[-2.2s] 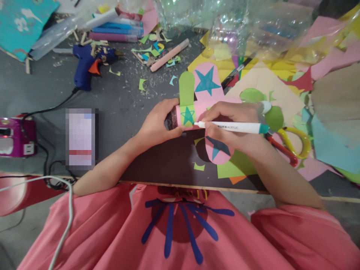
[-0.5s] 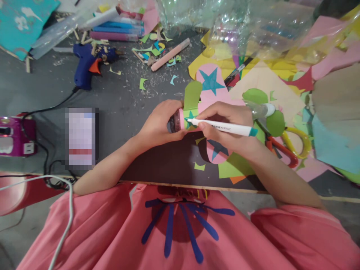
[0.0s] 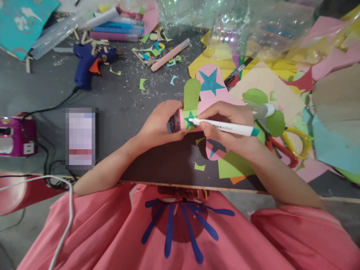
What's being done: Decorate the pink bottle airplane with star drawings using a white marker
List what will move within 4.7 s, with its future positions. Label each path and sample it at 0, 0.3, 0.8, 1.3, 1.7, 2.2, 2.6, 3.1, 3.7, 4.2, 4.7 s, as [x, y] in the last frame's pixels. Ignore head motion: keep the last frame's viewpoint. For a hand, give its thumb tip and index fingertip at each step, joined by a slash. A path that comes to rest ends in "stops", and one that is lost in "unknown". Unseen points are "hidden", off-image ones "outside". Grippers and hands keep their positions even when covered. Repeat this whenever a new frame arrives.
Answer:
pink bottle airplane: [217, 114] [217, 114] [216, 114] [217, 114] [217, 113] [217, 113] [217, 113] [217, 113] [203, 73] [196, 78] [182, 112]
white marker with teal end: [224, 126] [225, 127] [238, 120] [235, 120] [237, 119] [238, 118] [238, 118] [240, 117] [259, 96] [235, 117] [230, 112]
left hand: [184, 131]/[188, 108] [184, 130]/[188, 109] [185, 131]/[188, 109] [185, 131]/[188, 108] [186, 131]/[187, 108] [185, 131]/[186, 109] [184, 130]/[187, 109] [185, 131]/[186, 109] [177, 115]/[161, 86] [191, 138]/[194, 122] [163, 121]/[177, 114]
right hand: [191, 131]/[200, 131] [192, 132]/[201, 132] [204, 117]/[210, 124] [202, 119]/[207, 125] [203, 118]/[210, 125] [204, 117]/[211, 124] [206, 118]/[211, 123] [208, 116]/[213, 123] [239, 92]/[241, 78] [206, 130]/[225, 100] [209, 131]/[209, 100]

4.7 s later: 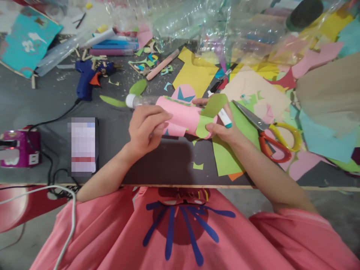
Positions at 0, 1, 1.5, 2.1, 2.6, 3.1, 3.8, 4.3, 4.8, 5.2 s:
pink bottle airplane: [177, 115] [170, 121] [165, 121] stops
white marker with teal end: [222, 113] [218, 110] [255, 108] [238, 125] [220, 128] [224, 123] [219, 127] [220, 127] [227, 120] [243, 125]
left hand: [160, 124]/[172, 117] [181, 137]/[185, 130] [179, 132]/[183, 123] [177, 127]/[185, 125] [175, 126]/[185, 123] stops
right hand: [204, 131]/[202, 102] [198, 114]/[203, 98] [256, 92]/[230, 89] [213, 120]/[214, 119] [200, 127]/[203, 120] [213, 119]/[215, 116] [207, 123]/[205, 122] [205, 123]/[206, 123] [224, 109]/[226, 110] [235, 118]/[221, 112]

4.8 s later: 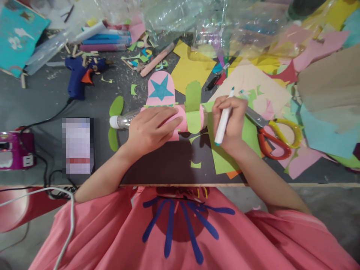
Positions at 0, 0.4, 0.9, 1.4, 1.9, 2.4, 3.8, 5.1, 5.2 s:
white marker with teal end: [224, 118] [240, 123] [220, 131] [219, 133] [226, 131] [234, 129] [232, 131] [218, 143] [218, 142]
right hand: [220, 106]/[223, 107] [231, 115]/[217, 109] [200, 125]/[197, 127] [199, 127]/[195, 129] [208, 122]/[201, 129] [216, 118]/[208, 126] [215, 120]/[206, 128] [200, 132]/[194, 140] [201, 133]/[195, 141]

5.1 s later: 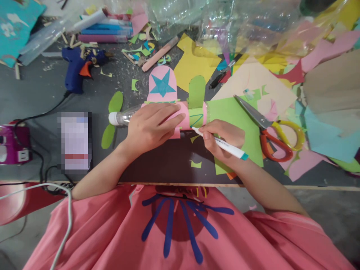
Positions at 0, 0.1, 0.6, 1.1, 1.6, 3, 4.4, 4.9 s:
white marker with teal end: [220, 143] [221, 143] [231, 125] [228, 124] [229, 127] [236, 116] [241, 124] [229, 127]
right hand: [203, 132]/[196, 139] [203, 132]/[197, 140] [212, 117]/[208, 120] [208, 117]/[204, 116] [208, 119]/[203, 124] [204, 115]/[201, 113] [208, 124]/[206, 130] [203, 123]/[200, 122]

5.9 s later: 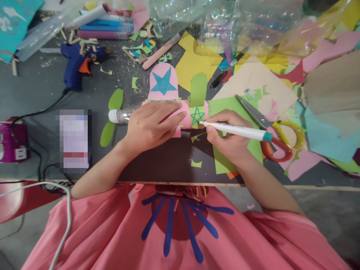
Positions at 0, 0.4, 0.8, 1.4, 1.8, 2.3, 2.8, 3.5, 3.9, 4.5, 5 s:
white marker with teal end: [236, 130] [241, 129] [252, 123] [236, 121] [235, 125] [237, 124] [238, 123] [236, 127] [227, 130] [230, 130] [231, 129]
right hand: [206, 125]/[204, 130] [207, 125]/[208, 132] [218, 120]/[217, 121] [207, 118]/[206, 118] [206, 121]/[204, 123] [208, 120]/[206, 122] [208, 120]/[206, 121] [205, 123]/[203, 123] [201, 125]/[196, 126] [201, 125]/[197, 128] [202, 125]/[199, 128]

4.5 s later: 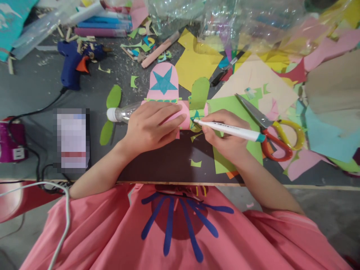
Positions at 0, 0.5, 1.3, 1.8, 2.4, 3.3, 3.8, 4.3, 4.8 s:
white marker with teal end: [229, 130] [231, 129] [235, 126] [232, 125] [226, 126] [227, 126] [228, 125] [230, 125] [233, 125]
left hand: [173, 126]/[185, 120] [176, 125]/[182, 121] [172, 122]/[184, 109] [172, 121]/[182, 109] stops
right hand: [200, 124]/[197, 127] [201, 125]/[199, 127] [207, 121]/[206, 119] [206, 120]/[205, 118] [203, 122]/[198, 119] [203, 122]/[199, 120] [204, 121]/[199, 120] [203, 121]/[201, 120] [207, 120]/[206, 118]

